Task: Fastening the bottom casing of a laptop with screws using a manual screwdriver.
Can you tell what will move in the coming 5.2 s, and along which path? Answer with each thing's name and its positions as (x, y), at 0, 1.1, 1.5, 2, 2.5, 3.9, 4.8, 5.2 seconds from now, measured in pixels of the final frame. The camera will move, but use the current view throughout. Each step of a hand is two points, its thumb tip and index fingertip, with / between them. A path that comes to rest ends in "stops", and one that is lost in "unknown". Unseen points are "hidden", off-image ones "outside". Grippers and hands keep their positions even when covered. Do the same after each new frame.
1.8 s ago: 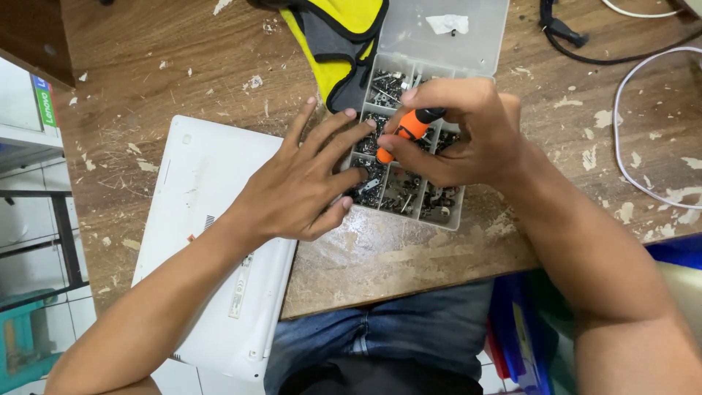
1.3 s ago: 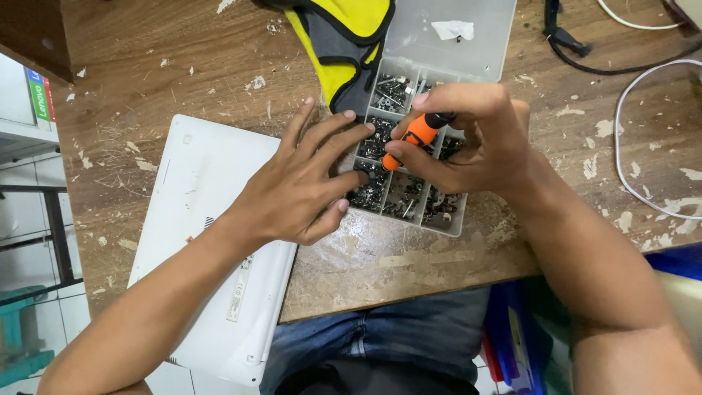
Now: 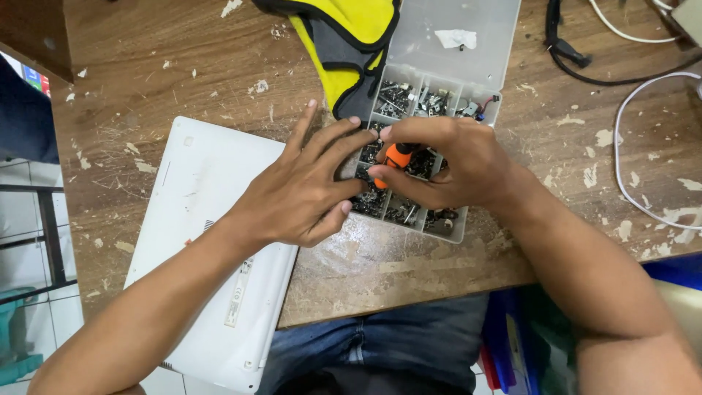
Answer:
orange and black screwdriver: (396, 158) (398, 133) (423, 100) (429, 89) (421, 93) (421, 95) (407, 106) (399, 96)
left hand: (354, 206)/(354, 196) (365, 198)/(360, 180) (374, 200)/(371, 181) (371, 196)/(369, 184) (372, 194)/(368, 182) (369, 189)/(361, 177) (329, 142)/(341, 127) (331, 148)/(327, 116)
right hand: (371, 177)/(391, 136) (375, 141)/(402, 94) (405, 95)/(443, 45) (416, 73)/(452, 29) (411, 75)/(444, 36) (409, 83)/(447, 41) (402, 106)/(467, 83) (395, 100)/(440, 70)

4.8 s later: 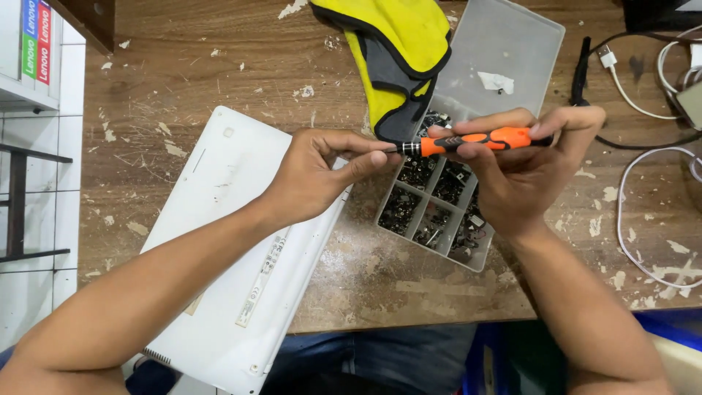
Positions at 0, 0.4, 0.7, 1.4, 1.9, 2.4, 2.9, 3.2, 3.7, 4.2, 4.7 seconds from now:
orange and black screwdriver: (472, 142) (456, 129) (413, 153) (397, 156) (392, 165) (389, 150) (379, 167) (368, 175) (393, 221) (406, 237) (398, 237)
left hand: (385, 161)/(394, 148) (387, 167)/(384, 136) (346, 136)/(355, 136) (339, 170)/(346, 165) (337, 169)/(350, 165) (341, 166)/(351, 165) (340, 169)/(352, 166) (355, 169)/(368, 164) (357, 171)/(365, 163) (359, 163)/(354, 170) (334, 216)/(298, 154)
right hand: (467, 141)/(534, 132) (453, 133)/(498, 114) (405, 166)/(448, 132) (386, 166)/(416, 132) (378, 172)/(408, 150) (369, 154)/(398, 124) (396, 156)/(383, 141) (379, 171)/(381, 137) (398, 219)/(388, 190) (404, 233)/(386, 214) (399, 236)/(387, 220)

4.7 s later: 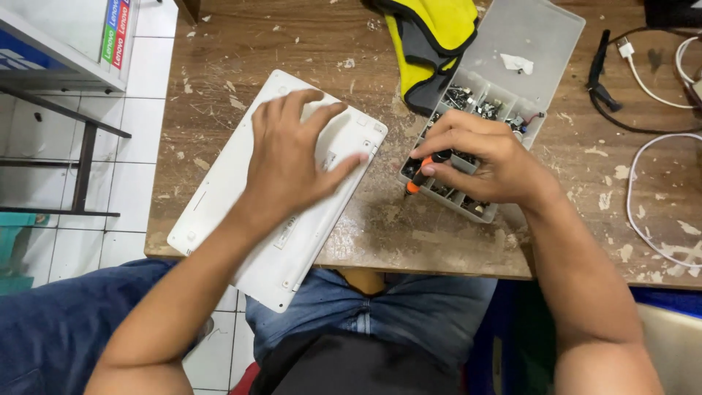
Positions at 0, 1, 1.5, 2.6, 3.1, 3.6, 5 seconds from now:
orange and black screwdriver: (422, 171) (391, 135) (405, 70) (430, 68) (436, 57) (424, 69) (419, 68)
left hand: (368, 159)/(343, 106) (249, 252)/(311, 221) (321, 131)/(313, 135) (381, 116)/(362, 102) (382, 106)/(387, 96) (385, 114)/(391, 101) (387, 128)/(395, 101)
right hand: (423, 171)/(414, 155) (420, 108)/(407, 106) (418, 76)/(421, 59) (431, 60)/(462, 32) (436, 54)/(471, 23) (415, 80)/(447, 28) (411, 82)/(445, 29)

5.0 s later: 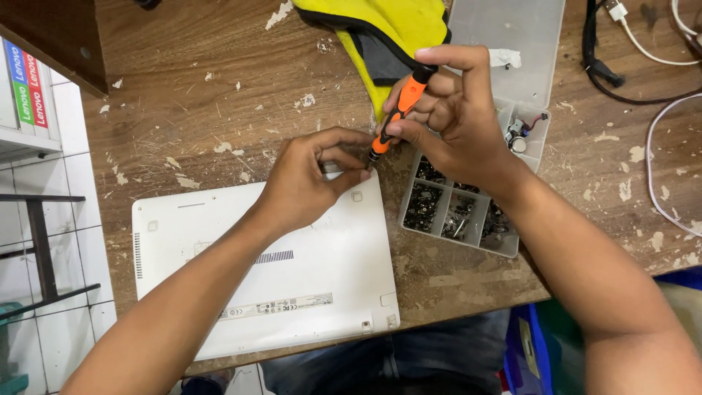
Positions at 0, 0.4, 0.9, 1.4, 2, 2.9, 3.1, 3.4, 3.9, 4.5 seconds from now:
orange and black screwdriver: (399, 112) (399, 112) (388, 123) (378, 135) (373, 136) (380, 127) (379, 129) (377, 131) (377, 126) (379, 125)
left hand: (373, 176)/(374, 143) (372, 178)/(374, 149) (365, 181)/(371, 156) (347, 177)/(370, 155) (348, 177)/(369, 160) (351, 179)/(372, 137) (349, 177)/(370, 139) (352, 178)/(363, 156) (358, 175)/(370, 156) (359, 173)/(372, 150)
right hand: (391, 128)/(422, 63) (390, 130)/(419, 67) (383, 144)/(396, 86) (382, 160)/(388, 109) (377, 162)/(370, 112) (364, 162)/(380, 91) (367, 158)/(380, 98) (377, 154)/(372, 104) (365, 153)/(374, 87) (366, 151)/(379, 87)

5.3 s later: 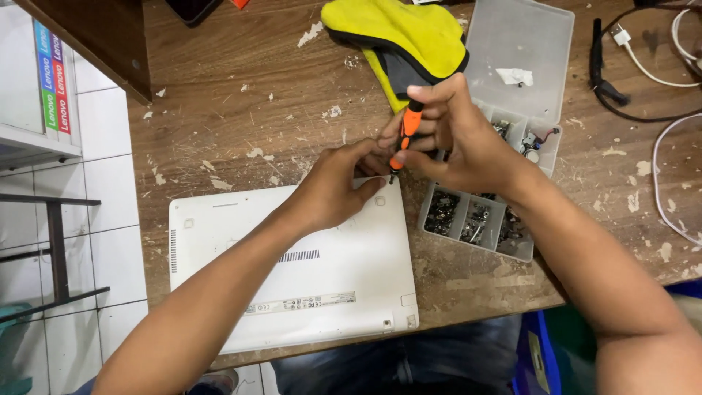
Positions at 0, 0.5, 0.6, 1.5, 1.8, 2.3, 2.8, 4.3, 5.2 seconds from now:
orange and black screwdriver: (405, 135) (404, 137) (407, 134) (399, 140) (397, 136) (396, 137) (396, 135) (416, 124) (418, 125)
left hand: (384, 182)/(388, 167) (382, 181)/(394, 151) (381, 180)/(395, 145) (381, 182)/(393, 150) (384, 179)/(392, 152) (383, 180)/(388, 160) (378, 178)/(390, 152) (412, 201)/(378, 162) (407, 201)/(377, 165)
right hand: (401, 157)/(410, 102) (400, 161)/(410, 112) (390, 163)/(415, 105) (396, 166)/(398, 114) (395, 165)/(392, 107) (391, 168)/(392, 104) (386, 165)/(394, 98) (404, 151)/(407, 86) (406, 154)/(411, 80)

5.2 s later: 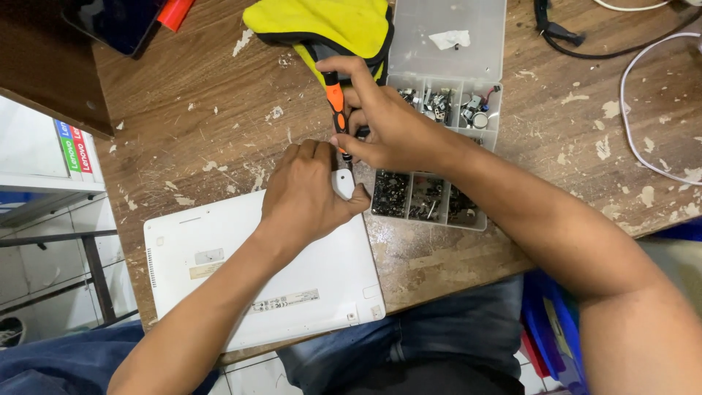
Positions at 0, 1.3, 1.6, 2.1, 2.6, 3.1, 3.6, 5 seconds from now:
orange and black screwdriver: (338, 113) (340, 114) (341, 113) (342, 103) (331, 122) (325, 130) stops
left hand: (359, 189)/(327, 157) (357, 182)/(339, 168) (352, 176)/(332, 161) (356, 180)/(335, 173) (350, 182)/(343, 180) (351, 184)/(344, 173) (357, 180)/(339, 182) (341, 191)/(316, 177)
right hand: (336, 143)/(318, 70) (337, 141)/(318, 69) (336, 143)/(322, 67) (330, 132)/(333, 52) (331, 152)/(317, 82) (332, 153)/(308, 94) (324, 159)/(304, 89) (332, 151)/(300, 98)

